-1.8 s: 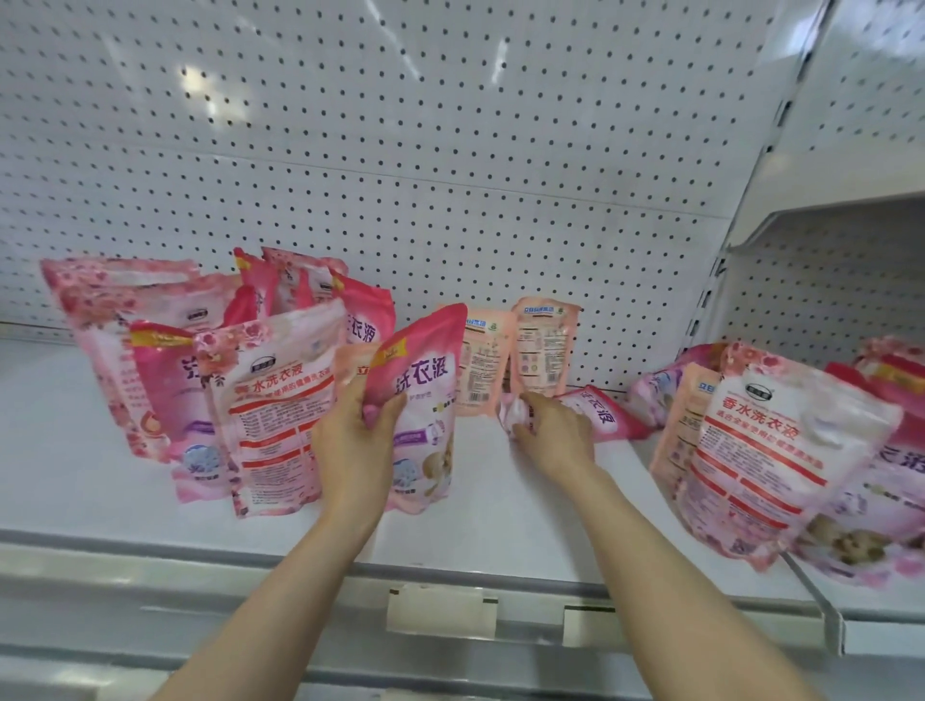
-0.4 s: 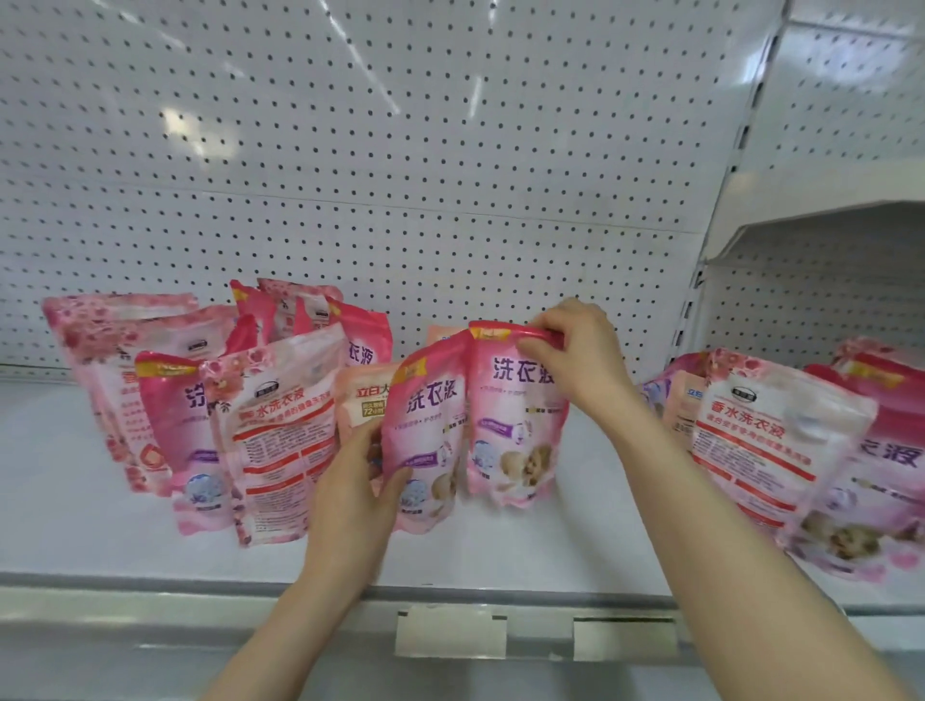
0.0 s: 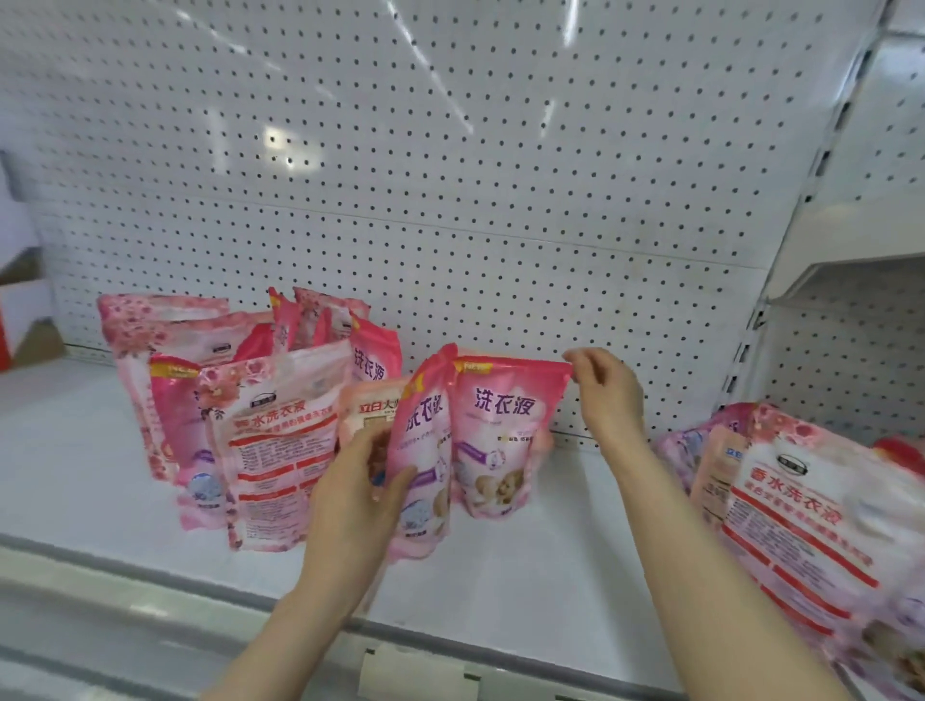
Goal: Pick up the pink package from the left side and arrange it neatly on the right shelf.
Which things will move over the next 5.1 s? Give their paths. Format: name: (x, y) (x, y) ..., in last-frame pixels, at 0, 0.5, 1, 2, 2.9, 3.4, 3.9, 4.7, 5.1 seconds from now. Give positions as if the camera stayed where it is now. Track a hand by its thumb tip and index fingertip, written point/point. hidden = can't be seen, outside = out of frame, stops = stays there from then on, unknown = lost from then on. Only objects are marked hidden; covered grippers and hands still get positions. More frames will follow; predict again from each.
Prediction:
magenta detergent pouch: (502, 434) (507, 412) stops
small peach pouch: hidden (568, 473) (574, 476) (525, 506) (513, 489) (498, 453) (515, 487) stops
pale pink floral pouch: (809, 528) (809, 528) (809, 528) (781, 543) (633, 436) stops
small peach pouch: (717, 474) (717, 474) (717, 474) hidden (744, 510) (657, 451) (684, 461) stops
pale pink floral pouch: hidden hidden hidden hidden hidden (794, 522) (757, 595) (654, 597) (639, 619)
magenta detergent pouch: (694, 445) (694, 445) (694, 445) (694, 445) (694, 445) (694, 445) (694, 445) (726, 456) (706, 549)
left hand: (415, 471)/(401, 428) (419, 481)/(390, 440) (412, 491)/(394, 441) (526, 498)/(512, 460) (506, 483)/(481, 422) (539, 491)/(577, 454) (637, 540)/(637, 534) (606, 560)/(602, 523) (583, 574)/(600, 517)
right hand: (572, 357)/(560, 358) (584, 493)/(592, 504) (595, 485)/(599, 478) (794, 427)/(804, 430) (759, 458)/(743, 447) (685, 404)/(667, 413) (676, 566)/(673, 589) (673, 472)/(680, 476) (703, 525)/(674, 541)

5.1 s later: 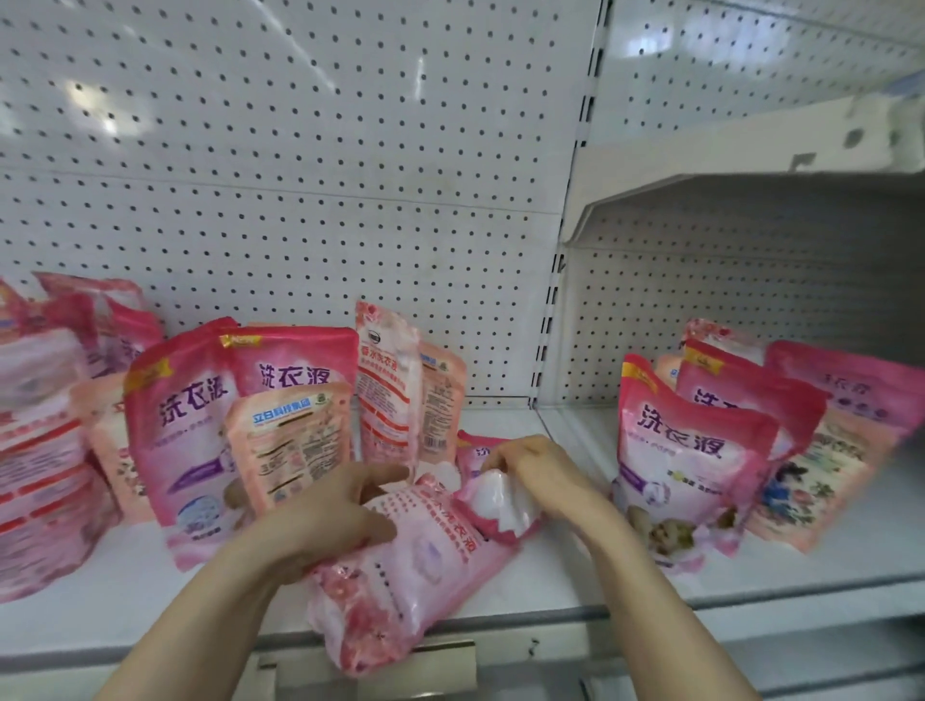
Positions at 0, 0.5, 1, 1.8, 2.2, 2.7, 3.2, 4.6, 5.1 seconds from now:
magenta detergent pouch: (184, 441) (184, 441) (184, 441) (184, 441) (184, 441) (181, 438) (173, 441) (271, 427) (271, 427)
small peach pouch: (292, 448) (292, 448) (292, 448) (292, 448) (292, 448) (292, 448) (317, 483) (361, 505) (372, 494)
pale pink floral pouch: (408, 568) (396, 595) (405, 593) (446, 486) (479, 441) (483, 425) stops
magenta detergent pouch: (491, 484) (499, 497) (518, 394) (516, 345) (516, 345) (469, 334) (515, 328) stops
small peach pouch: (108, 448) (108, 448) (108, 448) (108, 448) (108, 448) (108, 448) (108, 448) (179, 459) (161, 498)
left hand: (387, 534)/(412, 474) (386, 525)/(366, 564) (382, 537)/(394, 531) (404, 468)/(410, 450) (422, 459)/(404, 410) (275, 443)/(234, 385) (216, 521)/(211, 480) (152, 419)/(182, 373) (144, 497)/(144, 485)
right hand: (501, 462)/(476, 482) (489, 441)/(494, 442) (539, 313)/(520, 309) (476, 367)/(480, 414) (477, 338)/(484, 358) (463, 324)/(455, 316) (340, 439)/(332, 431) (346, 547)/(354, 518) (355, 518)/(375, 483)

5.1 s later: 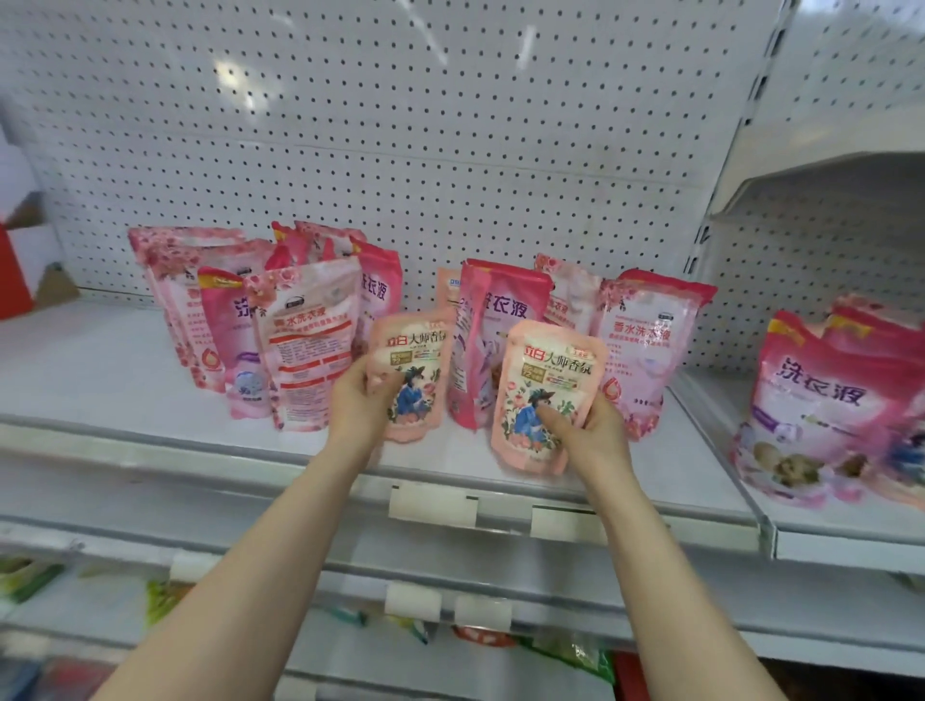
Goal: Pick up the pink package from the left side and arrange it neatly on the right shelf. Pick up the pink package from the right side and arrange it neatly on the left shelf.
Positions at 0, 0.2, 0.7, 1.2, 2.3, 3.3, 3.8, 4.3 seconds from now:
small peach pouch: (546, 397) (533, 403) (378, 491) (116, 446) (110, 269) (118, 250) stops
small peach pouch: (409, 376) (381, 386) (224, 529) outside outside (52, 261) stops
left hand: (401, 373)/(397, 367) (371, 392)/(364, 380) (205, 539)/(206, 517) outside outside (59, 312)/(59, 286) (59, 317)/(70, 295) (64, 355)/(87, 334)
right hand: (538, 410)/(550, 390) (528, 417)/(547, 386) (378, 501)/(391, 474) (85, 460)/(115, 423) (101, 269)/(105, 259) (65, 230)/(70, 231) (86, 254)/(89, 233) (139, 367)/(139, 351)

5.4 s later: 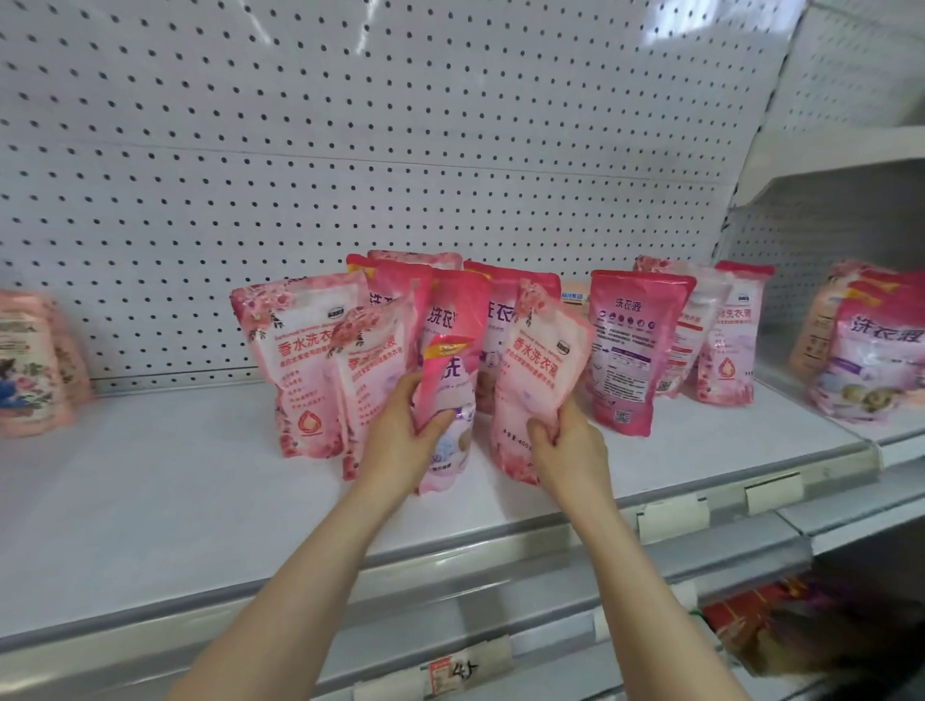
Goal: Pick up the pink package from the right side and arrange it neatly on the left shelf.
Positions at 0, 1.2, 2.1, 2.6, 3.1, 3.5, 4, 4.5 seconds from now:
pale pink floral pouch: (535, 383) (533, 466) (133, 379) (148, 326) (135, 256) stops
pale pink floral pouch: (371, 379) (363, 395) outside outside (3, 403) (104, 360) (118, 349) (160, 339)
magenta detergent pouch: (447, 409) (428, 398) stops
left hand: (455, 411)/(429, 375) (329, 412)/(332, 393) outside outside outside (96, 436)/(73, 395) (135, 428)/(103, 394) (160, 460)/(137, 415)
right hand: (536, 422)/(542, 392) (544, 476)/(541, 456) (163, 369)/(144, 363) (169, 324)/(164, 313) outside (91, 274)/(100, 279) (117, 265)/(117, 262) (322, 309)/(311, 244)

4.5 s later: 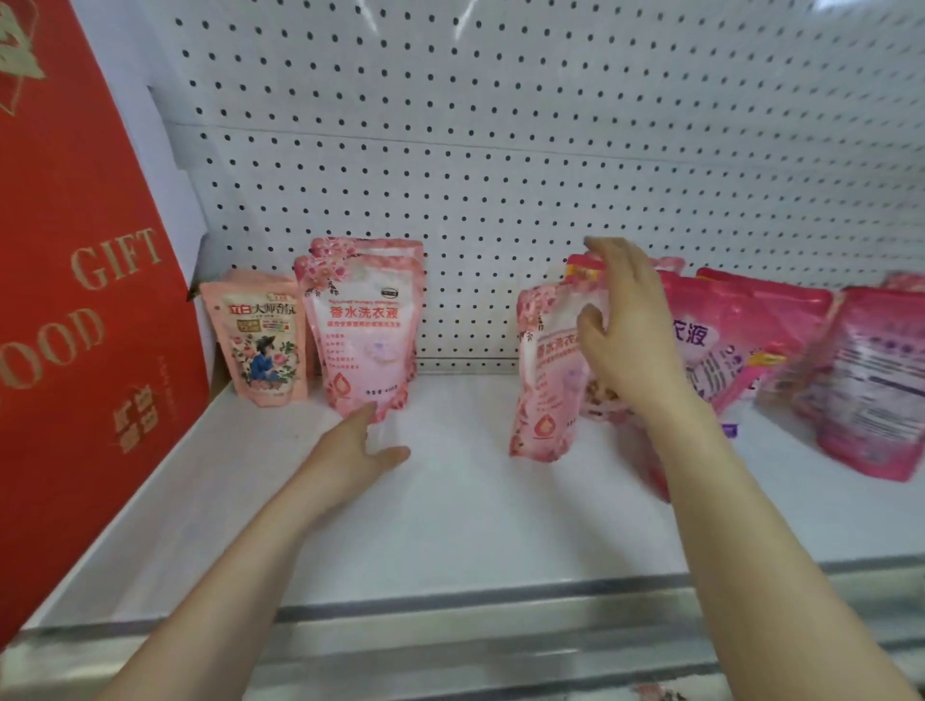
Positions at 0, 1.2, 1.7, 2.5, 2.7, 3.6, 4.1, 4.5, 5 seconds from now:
magenta detergent pouch: (874, 383) (874, 383) (874, 383) (874, 383) (874, 383) (874, 383) (884, 390) outside outside
small peach pouch: hidden hidden hidden (790, 349) (790, 349) (790, 349) (790, 349) (790, 349) (776, 364)
pale pink floral pouch: (552, 371) (367, 359) stops
magenta detergent pouch: (715, 397) (715, 397) (715, 397) (755, 402) (761, 403) (792, 409) stops
small peach pouch: hidden (549, 339) (549, 339) (569, 338) (531, 336) (747, 422) (849, 433) (818, 434) (800, 440)
left hand: (407, 447)/(373, 400) (394, 441)/(328, 377) (445, 489)/(424, 444) (603, 392)/(589, 352) (542, 336)/(503, 321) (775, 432)/(822, 433) (876, 439)/(881, 444) (850, 442)/(837, 406) (816, 481)/(800, 433)
right hand: (596, 316)/(590, 248) (384, 281)/(387, 273) (610, 463)/(597, 425) (738, 429)/(740, 385) (744, 427)/(743, 384) (877, 411)/(899, 391) outside outside (795, 324)/(775, 305)

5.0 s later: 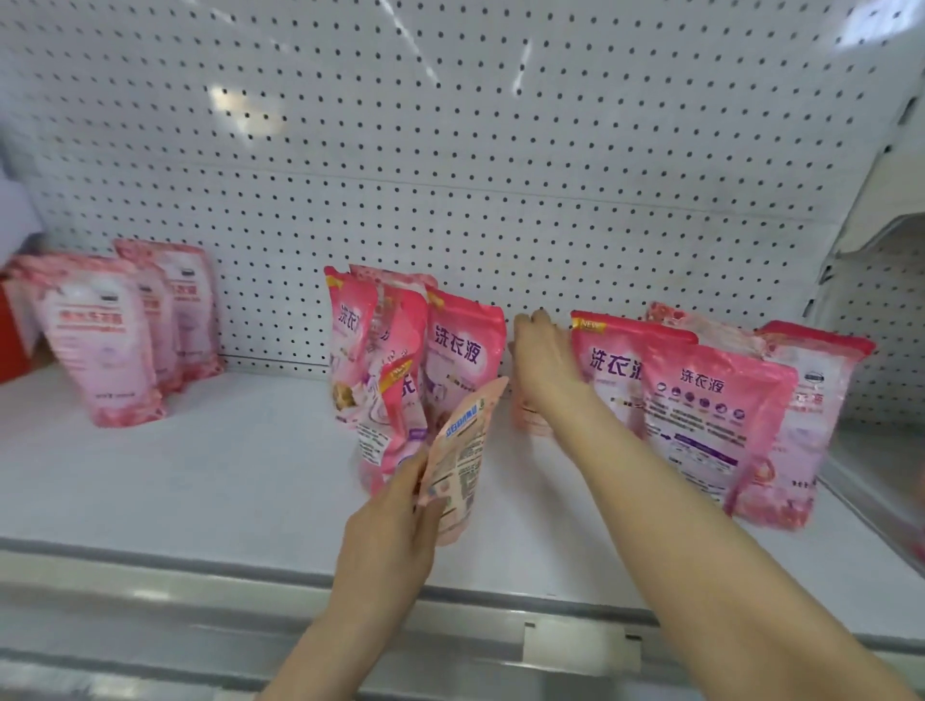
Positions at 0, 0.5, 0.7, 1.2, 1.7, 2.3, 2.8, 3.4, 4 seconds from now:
small peach pouch: (530, 390) (592, 494) (591, 492) (617, 463) (449, 544) (53, 441) outside (19, 324) outside
small peach pouch: (460, 460) (519, 465) (515, 464) (490, 473) (266, 544) outside outside outside outside
left hand: (436, 499)/(434, 447) (519, 508)/(470, 441) (510, 485)/(470, 419) (493, 486)/(471, 457) (260, 556)/(256, 520) outside outside outside outside
right hand: (530, 348)/(523, 327) (605, 418)/(619, 345) (591, 467)/(640, 405) (620, 462)/(635, 435) (440, 542)/(457, 507) (31, 431)/(39, 405) outside (5, 252)/(6, 245) outside

